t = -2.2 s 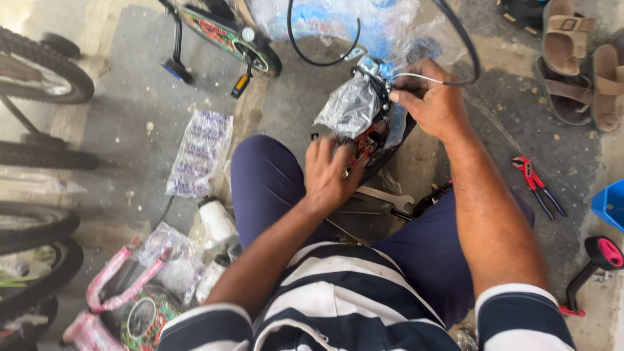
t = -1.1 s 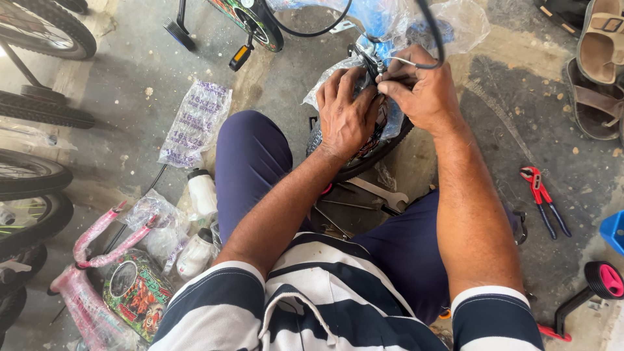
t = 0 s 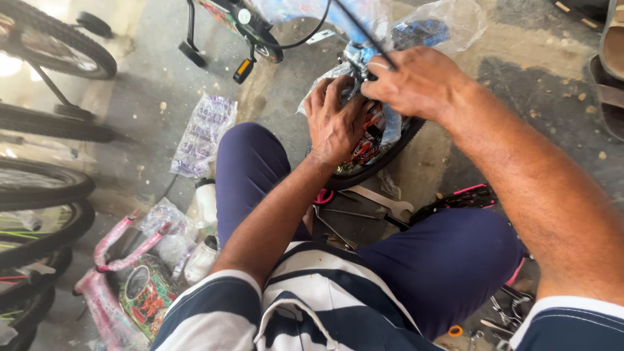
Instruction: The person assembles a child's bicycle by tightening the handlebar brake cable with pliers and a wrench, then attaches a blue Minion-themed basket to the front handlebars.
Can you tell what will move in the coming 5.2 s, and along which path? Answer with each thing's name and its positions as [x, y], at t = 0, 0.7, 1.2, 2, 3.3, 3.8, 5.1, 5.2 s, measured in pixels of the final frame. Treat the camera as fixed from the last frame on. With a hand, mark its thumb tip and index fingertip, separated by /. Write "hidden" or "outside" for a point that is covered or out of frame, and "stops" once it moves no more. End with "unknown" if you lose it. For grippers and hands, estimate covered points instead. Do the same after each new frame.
black brake cable: [361, 27] [295, 31] [315, 31] [304, 27] [305, 24] [314, 25] [373, 26] [365, 29]
right hand: [385, 82]/[378, 87] [378, 92]/[378, 92] [376, 92]/[372, 93] [375, 93]/[374, 94] [379, 93]/[374, 91] [382, 97]/[371, 90] [385, 86]/[372, 89] [384, 87]/[368, 87]

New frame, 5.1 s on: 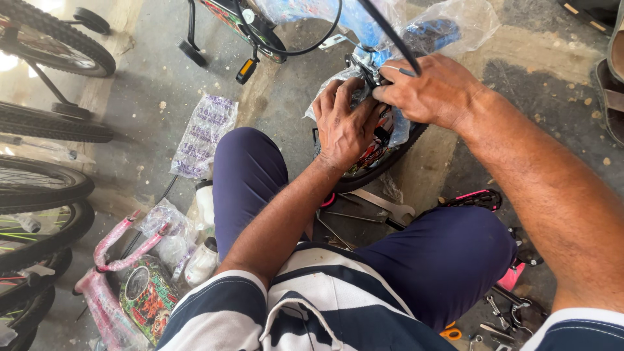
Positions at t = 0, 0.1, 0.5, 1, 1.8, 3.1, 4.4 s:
black brake cable: [390, 31] [382, 33] [349, 30] [270, 50] [258, 32] [269, 21] [263, 25]
right hand: [400, 93]/[386, 95] [398, 94]/[382, 93] [393, 94]/[381, 92] [389, 99]/[390, 99] [392, 98]/[384, 99] [389, 100]/[386, 100] [391, 105]/[378, 101]

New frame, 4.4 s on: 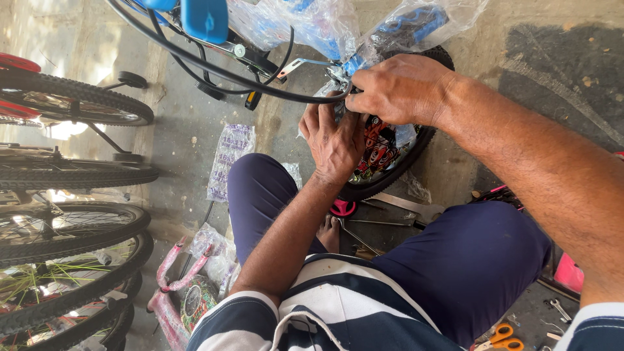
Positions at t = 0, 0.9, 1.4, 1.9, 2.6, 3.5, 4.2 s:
blue child's bicycle in plastic wrap: [343, 64] [339, 55] [322, 50] [328, 46] [325, 27] [310, 9] [319, 8]
black brake cable: [215, 71] [300, 49] [300, 42] [298, 51] [249, 16] stops
left hand: [363, 117]/[353, 105] [347, 144]/[304, 102] [356, 131]/[345, 100] [361, 114]/[346, 87] [369, 99]/[352, 75] [367, 102]/[349, 64] [360, 93]/[350, 62]
right hand: [374, 105]/[360, 103] [363, 112]/[375, 106] [373, 109]/[357, 83] [368, 111]/[358, 83] [363, 114]/[375, 98] [366, 93]/[375, 78] [378, 91]/[382, 86]

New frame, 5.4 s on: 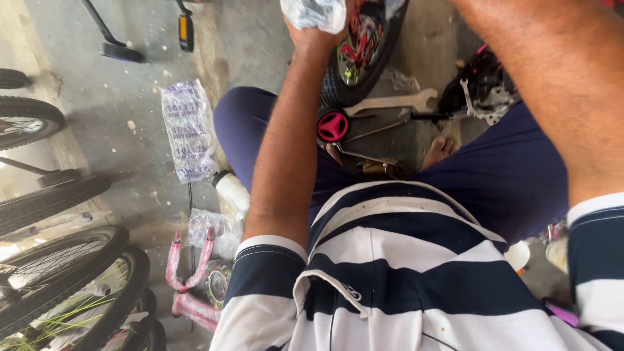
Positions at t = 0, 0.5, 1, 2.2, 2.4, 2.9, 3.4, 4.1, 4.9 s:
blue child's bicycle in plastic wrap: [356, 29] [351, 23] [346, 16] outside outside outside outside outside outside

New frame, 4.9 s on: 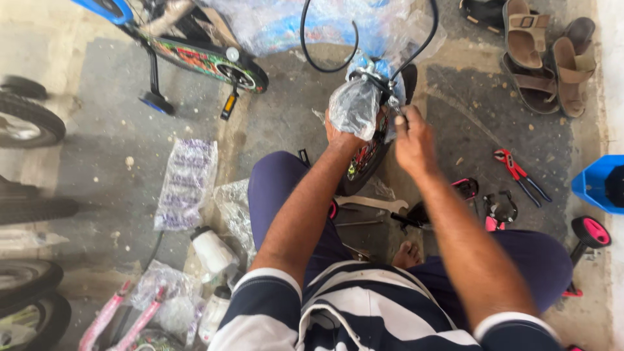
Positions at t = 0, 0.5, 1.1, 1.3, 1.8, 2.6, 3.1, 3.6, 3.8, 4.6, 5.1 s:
blue child's bicycle in plastic wrap: [359, 55] [361, 54] [353, 58] [362, 51] [353, 55] [350, 42] [350, 60] [337, 86] [335, 91] [340, 94] [342, 98]
small silver wrench: [399, 112] [401, 109] [396, 108] [402, 103] [396, 109] [407, 117] [406, 183] [402, 185] [400, 185] [394, 188] hidden
left hand: [382, 112]/[366, 96] [382, 114]/[368, 95] [379, 112]/[366, 99] [383, 109]/[368, 92] [382, 108]/[368, 93] [379, 121]/[357, 104] [379, 172]/[377, 151] [355, 38]/[356, 27] [341, 30]/[344, 18] [194, 47]/[123, 17] [232, 84]/[152, 52]
right hand: [400, 117]/[398, 111] [399, 109]/[400, 109] [404, 108]/[403, 106] [400, 101]/[401, 102] [399, 102]/[400, 100] [401, 125]/[415, 111] [394, 187]/[412, 170] [395, 196]/[408, 169] [392, 193]/[407, 164] [379, 194]/[392, 161] [381, 200]/[397, 171]

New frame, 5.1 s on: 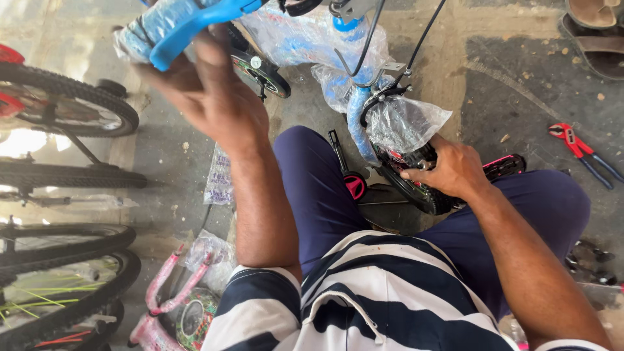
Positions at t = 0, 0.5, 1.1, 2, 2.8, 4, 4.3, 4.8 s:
blue child's bicycle in plastic wrap: [353, 66] [322, 35] [337, 84] [341, 78] [348, 147] [357, 97] stops
small silver wrench: hidden hidden [403, 149] [395, 126] [400, 196] [407, 189] [391, 185] [397, 180]
left hand: [210, 67]/[145, 45] [358, 94]/[329, 70] [353, 100]/[341, 81] [350, 115]/[323, 86] [325, 172]/[319, 149] [404, 204]/[400, 195] [393, 198]/[388, 189] [381, 196]/[392, 175]
right hand: [406, 174]/[428, 142] [382, 159]/[398, 122] [404, 152]/[401, 140] [401, 127]/[403, 125] [402, 202]/[401, 194] unknown

